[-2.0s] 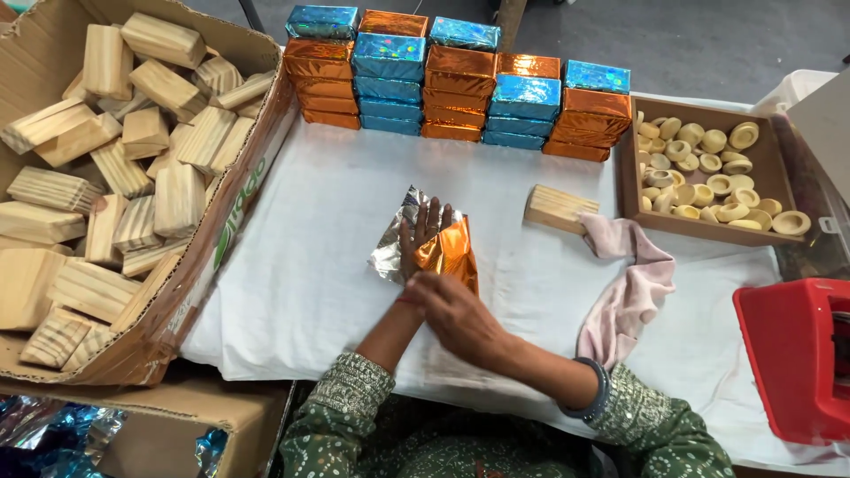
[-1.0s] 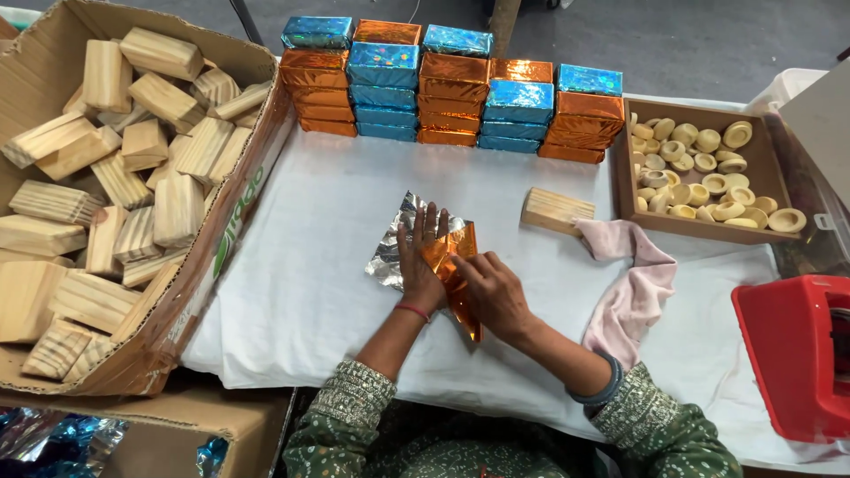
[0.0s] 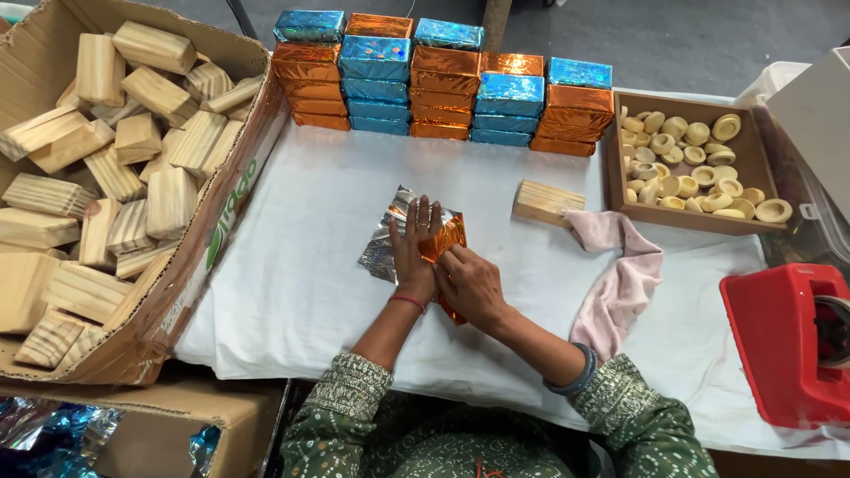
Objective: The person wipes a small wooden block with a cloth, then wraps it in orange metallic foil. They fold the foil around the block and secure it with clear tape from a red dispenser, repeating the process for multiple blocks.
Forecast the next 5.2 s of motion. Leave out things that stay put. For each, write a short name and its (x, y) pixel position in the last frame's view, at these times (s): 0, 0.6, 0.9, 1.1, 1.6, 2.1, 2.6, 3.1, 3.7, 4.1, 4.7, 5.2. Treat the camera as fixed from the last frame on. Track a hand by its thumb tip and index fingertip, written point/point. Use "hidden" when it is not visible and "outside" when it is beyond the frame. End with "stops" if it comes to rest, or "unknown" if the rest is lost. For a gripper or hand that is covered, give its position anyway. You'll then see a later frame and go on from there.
orange and silver foil sheet: (420, 247) (447, 254) (449, 255) (445, 249) (442, 252) (450, 243) (460, 246) (435, 246) (432, 247) (444, 252) stops
small wooden block: (549, 203) (549, 203) (549, 203) (549, 203) (549, 203) (551, 205) (552, 216) (464, 254) (482, 223) (468, 231) (464, 239) (457, 242)
pale pink cloth: (624, 275) (624, 275) (624, 275) (624, 275) (624, 275) (616, 295) (617, 288) (623, 265) stops
left hand: (445, 245)/(435, 203) (449, 234)/(435, 200) (455, 242)/(457, 217) (479, 260)/(464, 220) (478, 266)/(462, 218) (483, 262)/(463, 218) (484, 260)/(463, 210) (483, 270)/(463, 221) (490, 267)/(458, 219) (458, 240)/(431, 197) (437, 235)/(443, 218) (418, 211)/(429, 199)
right hand: (435, 267)/(446, 267) (507, 243)/(515, 248) (511, 241)/(518, 245) (523, 237)/(532, 238) (478, 278)/(484, 239) (558, 203)/(565, 183) (544, 232)/(556, 201) (480, 267)/(469, 246) (477, 232)/(491, 215) (469, 247)/(481, 220) (463, 267)/(468, 218) (463, 270)/(460, 217)

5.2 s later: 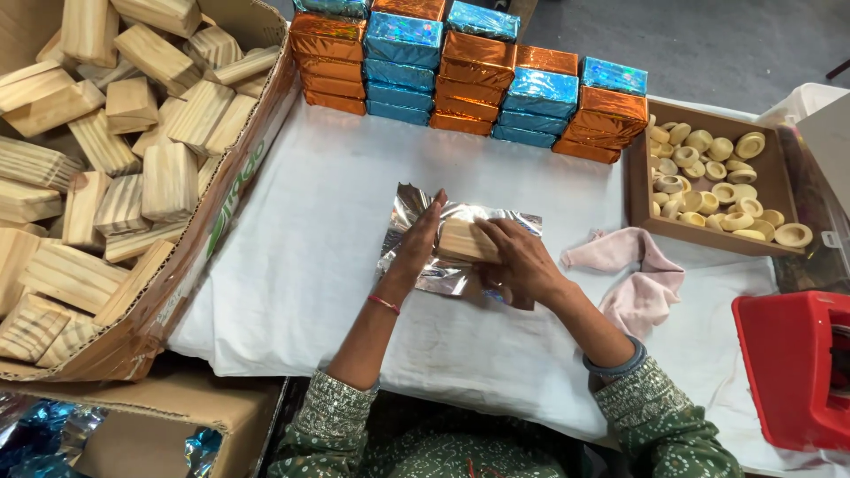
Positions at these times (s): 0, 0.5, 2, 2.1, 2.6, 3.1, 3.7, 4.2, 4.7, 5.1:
left hand: (435, 207)/(444, 193) (464, 256)/(457, 203) (470, 274)/(473, 224) (468, 273)/(472, 224) (470, 271)/(474, 221) (434, 217)/(456, 185) (458, 232)/(459, 218) (459, 221)/(457, 221) stops
right hand: (476, 271)/(477, 216) (495, 263)/(508, 209) (529, 222)/(543, 196) (515, 226)/(529, 197) (496, 243)/(501, 220) (514, 235)/(511, 227) (530, 238)/(523, 236) (485, 271)/(484, 250) (477, 268)/(483, 223) (474, 267)/(481, 221)

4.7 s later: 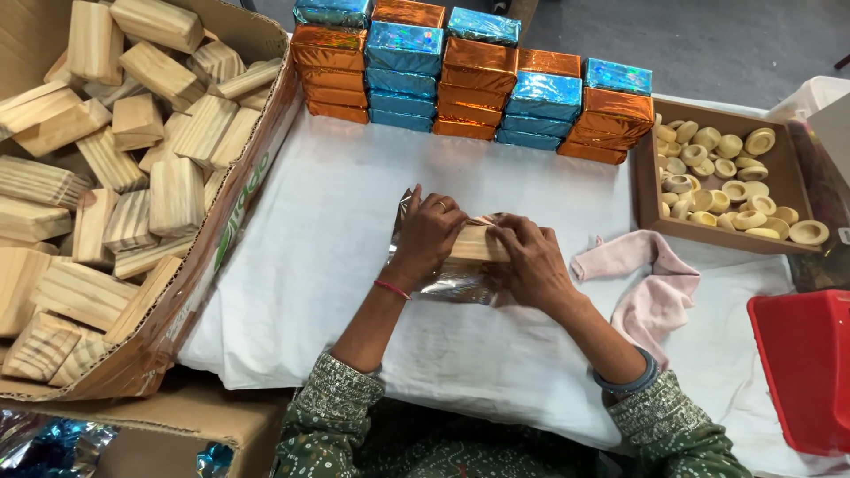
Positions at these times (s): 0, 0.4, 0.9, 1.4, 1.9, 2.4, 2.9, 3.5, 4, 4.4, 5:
left hand: (465, 223)/(464, 222) (465, 223)/(463, 223) (465, 223)/(464, 221) (464, 223)/(464, 222) (464, 223)/(463, 221) (465, 217)/(463, 216) (466, 217)/(465, 216) (463, 225)/(464, 224) (463, 231)/(464, 231) (458, 229)/(459, 230) (479, 270)/(470, 229)
right hand: (488, 273)/(492, 227) (484, 272)/(490, 225) (486, 273)/(500, 228) (483, 283)/(494, 229) (486, 283)/(500, 233) (491, 279)/(502, 230) (489, 281)/(497, 232) (488, 283)/(494, 227) (526, 264)/(531, 227) (522, 247)/(532, 197) (544, 247)/(545, 233)

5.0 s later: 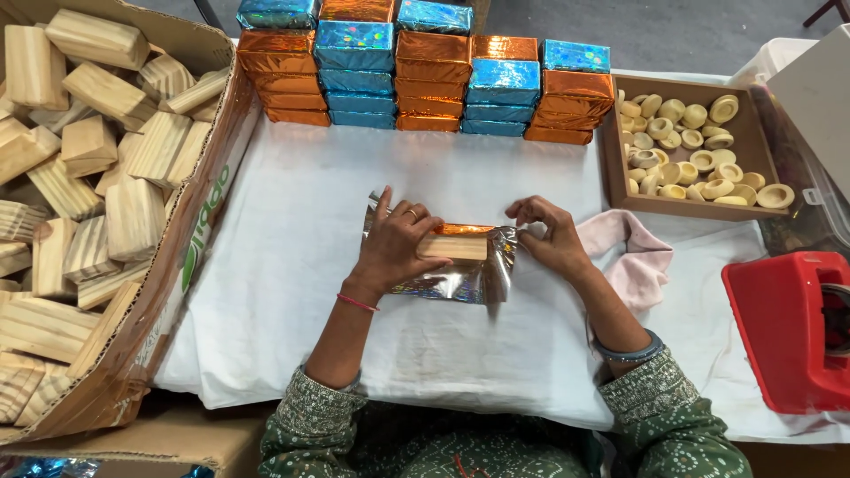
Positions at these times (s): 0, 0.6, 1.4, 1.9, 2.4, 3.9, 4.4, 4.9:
orange and silver foil sheet: (442, 259) (442, 260) (441, 261) (437, 255) (439, 255) (440, 250) (441, 239) (443, 246)
left hand: (452, 264)/(440, 223) (448, 262)/(437, 238) (447, 260)/(437, 239) (449, 261)/(435, 243) (444, 262)/(440, 230) (435, 256)/(440, 227) (458, 261)/(440, 230) (434, 257)/(432, 240)
right hand: (516, 235)/(515, 220) (528, 238)/(520, 224) (537, 227)/(531, 218) (509, 244)/(503, 240) (467, 260)/(455, 227) (499, 298)/(480, 276) (488, 263)/(492, 257) (515, 241)/(519, 241)

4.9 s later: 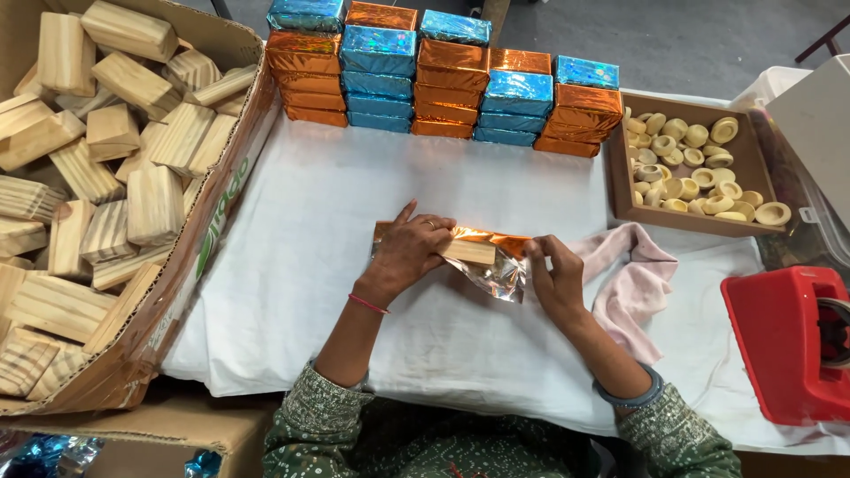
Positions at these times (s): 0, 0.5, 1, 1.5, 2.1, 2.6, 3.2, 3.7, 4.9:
small wooden block: (462, 250) (464, 249) (463, 247) (465, 251) (465, 248) (457, 243) (444, 242) (453, 244) (462, 248)
left hand: (446, 261)/(445, 244) (451, 262)/(447, 246) (454, 259)/(447, 248) (451, 253)/(447, 250) (451, 251)/(447, 249) (452, 251)/(450, 247) (416, 246)/(416, 233) (375, 229)/(377, 217) (451, 250)/(452, 248)
right hand: (526, 247)/(529, 249) (472, 288)/(479, 268) (488, 255)/(496, 251) (500, 266)/(513, 241) (506, 255)/(518, 259) (471, 260)/(463, 233) (466, 253)/(463, 243) (468, 253)/(465, 245) (485, 255)/(482, 244)

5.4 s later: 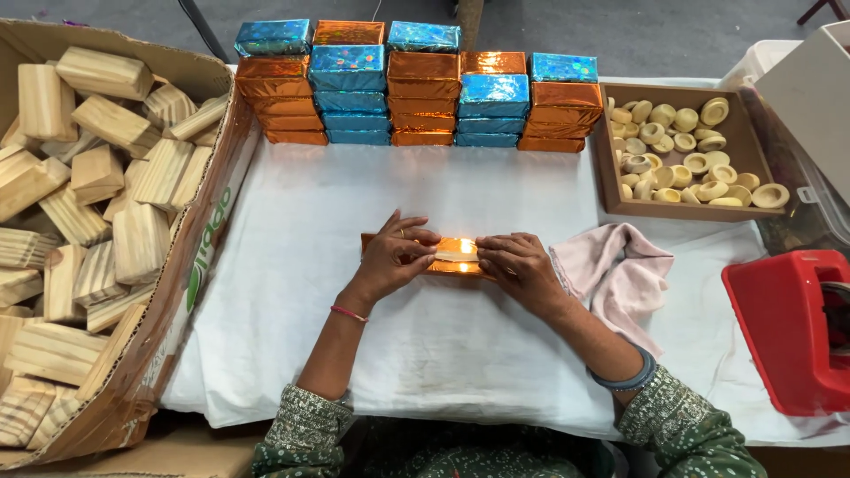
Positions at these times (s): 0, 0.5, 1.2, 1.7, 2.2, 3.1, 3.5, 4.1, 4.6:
orange and silver foil sheet: (448, 255) (450, 256) (453, 261) (454, 264) (454, 265) (455, 263) (451, 263) (451, 259) (429, 259)
small wooden block: (449, 256) (452, 256) (451, 261) (453, 265) (453, 264) (454, 263) (451, 263) (450, 259) (430, 258)
strip of clear tape: hidden hidden outside outside outside outside outside (738, 364) (445, 253)
right hand: (482, 265)/(478, 251) (512, 267)/(508, 254) outside outside outside outside outside (755, 361)/(747, 357) (460, 262)/(457, 258)

